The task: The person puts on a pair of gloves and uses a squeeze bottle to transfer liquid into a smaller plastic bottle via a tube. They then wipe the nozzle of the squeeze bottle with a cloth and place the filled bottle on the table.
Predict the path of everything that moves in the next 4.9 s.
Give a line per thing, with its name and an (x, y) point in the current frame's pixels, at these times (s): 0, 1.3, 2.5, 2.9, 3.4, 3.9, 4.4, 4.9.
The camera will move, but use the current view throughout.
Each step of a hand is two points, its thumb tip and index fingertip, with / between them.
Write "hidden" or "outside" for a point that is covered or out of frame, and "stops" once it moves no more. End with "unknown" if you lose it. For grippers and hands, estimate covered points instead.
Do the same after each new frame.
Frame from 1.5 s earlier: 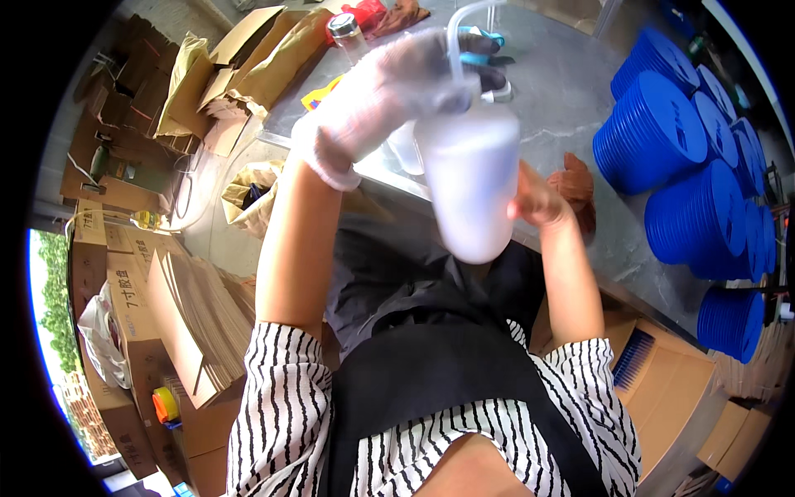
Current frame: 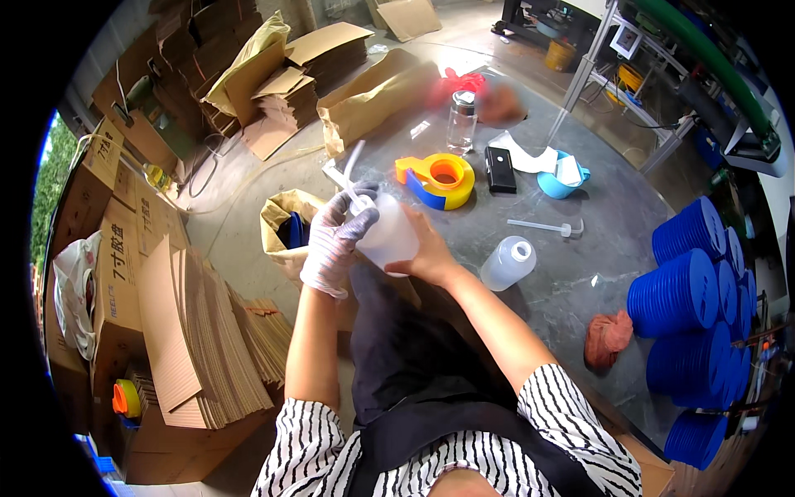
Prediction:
translucent plastic squeeze bottle with spout: (384, 231) (387, 249) hidden hidden hidden hidden hidden hidden
white nozzle cap with tube: (565, 230) (565, 230) (563, 235) (560, 235) (568, 228) (626, 238) (601, 253) (526, 247)
left hand: (375, 213)/(373, 193) (396, 247)/(390, 238) (437, 249)/(441, 250) (433, 253)/(435, 252) (389, 279)/(385, 265) (400, 292)/(394, 274) (434, 300)/(432, 279) (433, 298)/(430, 278)
right hand: (388, 271)/(399, 205) (502, 374)/(506, 347) (581, 233)/(575, 239) (580, 233)/(575, 240) (580, 232)/(579, 229) (622, 243)/(631, 229) (600, 248)/(605, 236) (536, 247)/(514, 232)

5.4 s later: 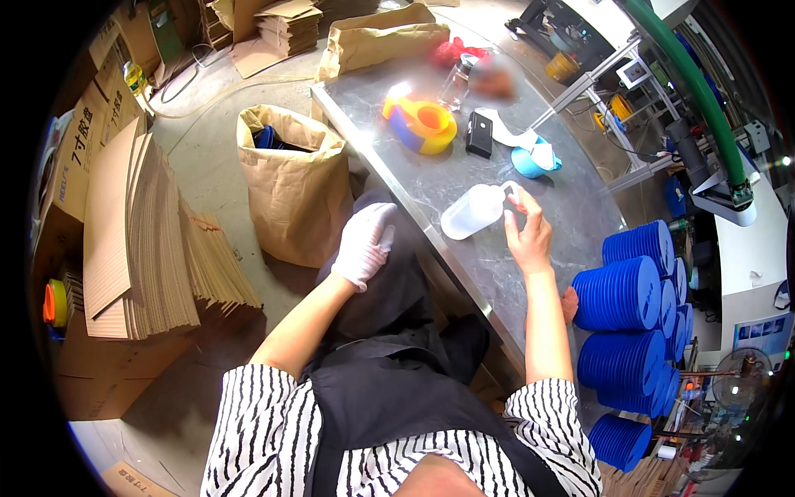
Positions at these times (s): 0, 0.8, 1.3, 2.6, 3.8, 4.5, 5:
left hand: (391, 230)/(394, 207) (386, 227)/(389, 206) (384, 226)/(387, 206) (381, 225)/(384, 206) (490, 200)/(489, 187) (482, 200)/(483, 175) (398, 182)/(392, 157)
right hand: (505, 210)/(517, 189) (488, 208)/(498, 187) (492, 204)/(499, 182) (487, 201)/(498, 180) (457, 208)/(492, 198) (443, 206)/(491, 193) (514, 196)/(532, 187)

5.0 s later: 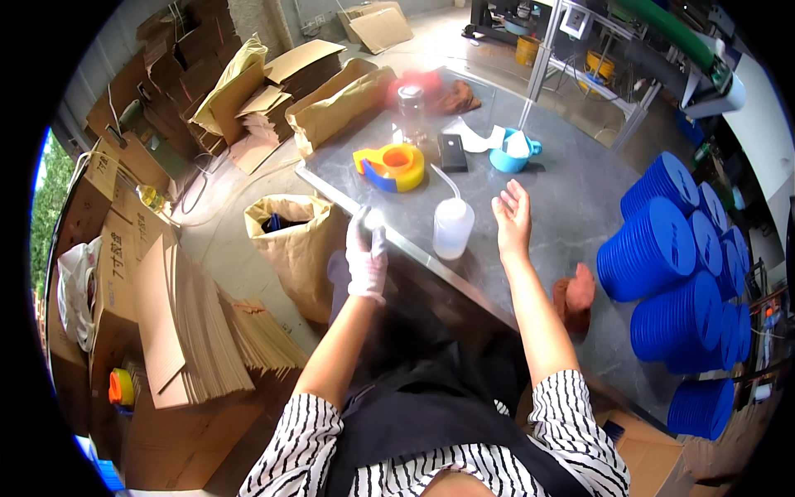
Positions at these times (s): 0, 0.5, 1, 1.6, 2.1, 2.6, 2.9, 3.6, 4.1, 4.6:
brown cloth: (456, 97) (456, 97) (451, 87) (374, 82) (354, 232) (422, 219) (429, 221) (422, 219) (423, 223) (429, 232)
left hand: (378, 227)/(366, 207) (414, 191)/(396, 162) (418, 183)/(401, 157) (406, 164)/(359, 133) (362, 230)/(351, 214) (432, 218)/(437, 220) (439, 204)/(447, 208) (457, 223)/(450, 199) (449, 238)/(448, 216) (428, 194)/(439, 190)
right hand: (493, 197)/(511, 181) (452, 124)/(461, 114) (457, 77)/(460, 71) (421, 60)/(410, 31) (520, 218)/(523, 205) (469, 216)/(480, 196) (479, 219)/(484, 203) (480, 227)/(487, 203) (482, 228)/(490, 205) (492, 226)/(498, 204)

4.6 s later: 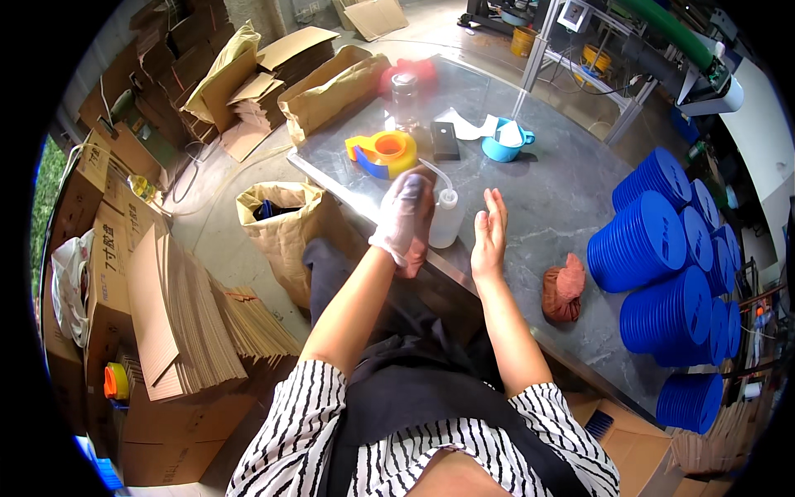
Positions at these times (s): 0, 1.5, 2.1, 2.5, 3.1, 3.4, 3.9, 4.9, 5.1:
translucent plastic squeeze bottle: (446, 220) (464, 220) (472, 227) (468, 219) (483, 239) (510, 271) (519, 275) (520, 276) (523, 264)
white nozzle cap with tube: (448, 198) (473, 190) (480, 197) (490, 191) (513, 234) (530, 262) (538, 272) (541, 269) (550, 259)
brown cloth: (419, 217) (425, 250) (420, 251) (453, 270) (427, 251) (382, 222) (417, 222) (391, 224) (451, 231)
left hand: (418, 179)/(429, 176) (448, 200)/(464, 189) (442, 195)/(470, 192) (438, 216)/(468, 223) (403, 209)/(420, 217) (410, 207)/(401, 194) (485, 234)/(488, 210) (440, 224)/(439, 204) (472, 216)/(481, 217)
right hand: (481, 213)/(488, 191) (471, 167)/(477, 172) (478, 173)/(486, 177) (491, 170)/(500, 172) (523, 224)/(524, 228) (532, 250)/(536, 254) (543, 265)/(547, 270) (543, 260)/(547, 264) (557, 248)/(558, 252)

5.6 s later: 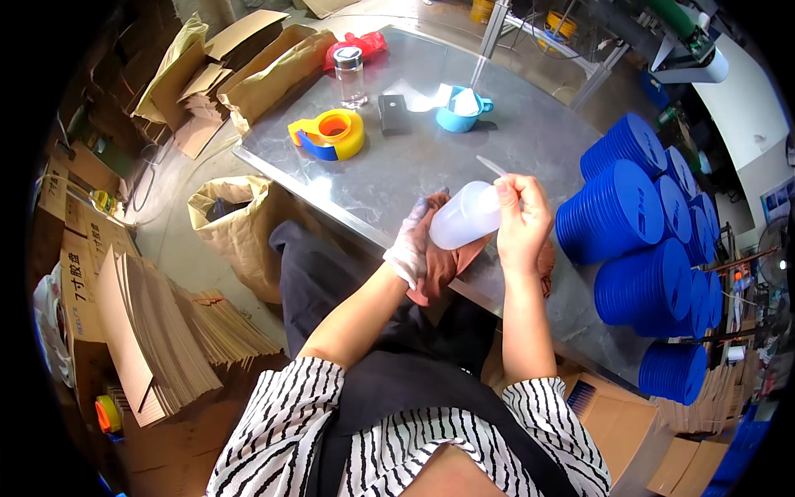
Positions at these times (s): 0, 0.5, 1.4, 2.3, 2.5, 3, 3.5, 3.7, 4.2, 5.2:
translucent plastic squeeze bottle: (466, 215) (450, 220) (442, 196) (459, 205) (453, 215) (450, 222) (446, 228) (440, 229) stops
white nozzle cap with tube: (498, 196) (479, 196) (471, 163) (474, 177) (455, 188) (450, 205) (448, 208) (446, 208) (451, 212) (449, 206)
brown cloth: (441, 257) (435, 267) (432, 263) (425, 252) (424, 245) (430, 226) (431, 226) (428, 217) (415, 215) (420, 213)
left hand: (424, 198)/(451, 198) (412, 204)/(429, 208) (396, 199)/(418, 197) (429, 203)/(433, 180) (419, 192)/(429, 174) (418, 200)/(428, 189) (436, 216)/(435, 199) (433, 206)/(433, 202) (414, 207)/(417, 207) (431, 197)/(435, 189)
right hand: (499, 182)/(503, 185) (475, 186)/(483, 186) (444, 232)/(471, 204) (435, 239)/(467, 205) (428, 246)/(461, 210) (424, 245)/(461, 217) (453, 229)/(469, 190) (438, 223)/(449, 199) (442, 225)/(452, 204) (440, 217)/(447, 200)

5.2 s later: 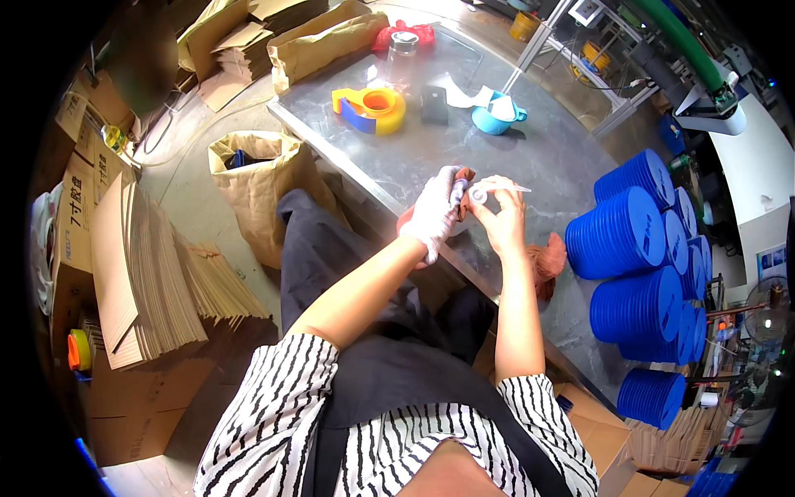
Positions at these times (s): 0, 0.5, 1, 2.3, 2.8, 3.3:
translucent plastic squeeze bottle: (467, 210) (461, 209) (473, 188) stops
white nozzle cap with tube: (478, 195) (477, 191) (506, 161) (491, 164) stops
brown cloth: (450, 196) (430, 228) (444, 220) (401, 184) (415, 220) (410, 241)
left hand: (464, 183)/(467, 178) (452, 184)/(465, 184) (449, 216)/(461, 203) (379, 167)/(390, 165) (385, 172)/(397, 168) (407, 218)/(417, 207)
right hand: (468, 204)/(478, 189) (466, 204)/(480, 190) (490, 169)/(502, 160) (466, 216)/(492, 193) (448, 225)/(439, 226) (411, 235)/(414, 231)

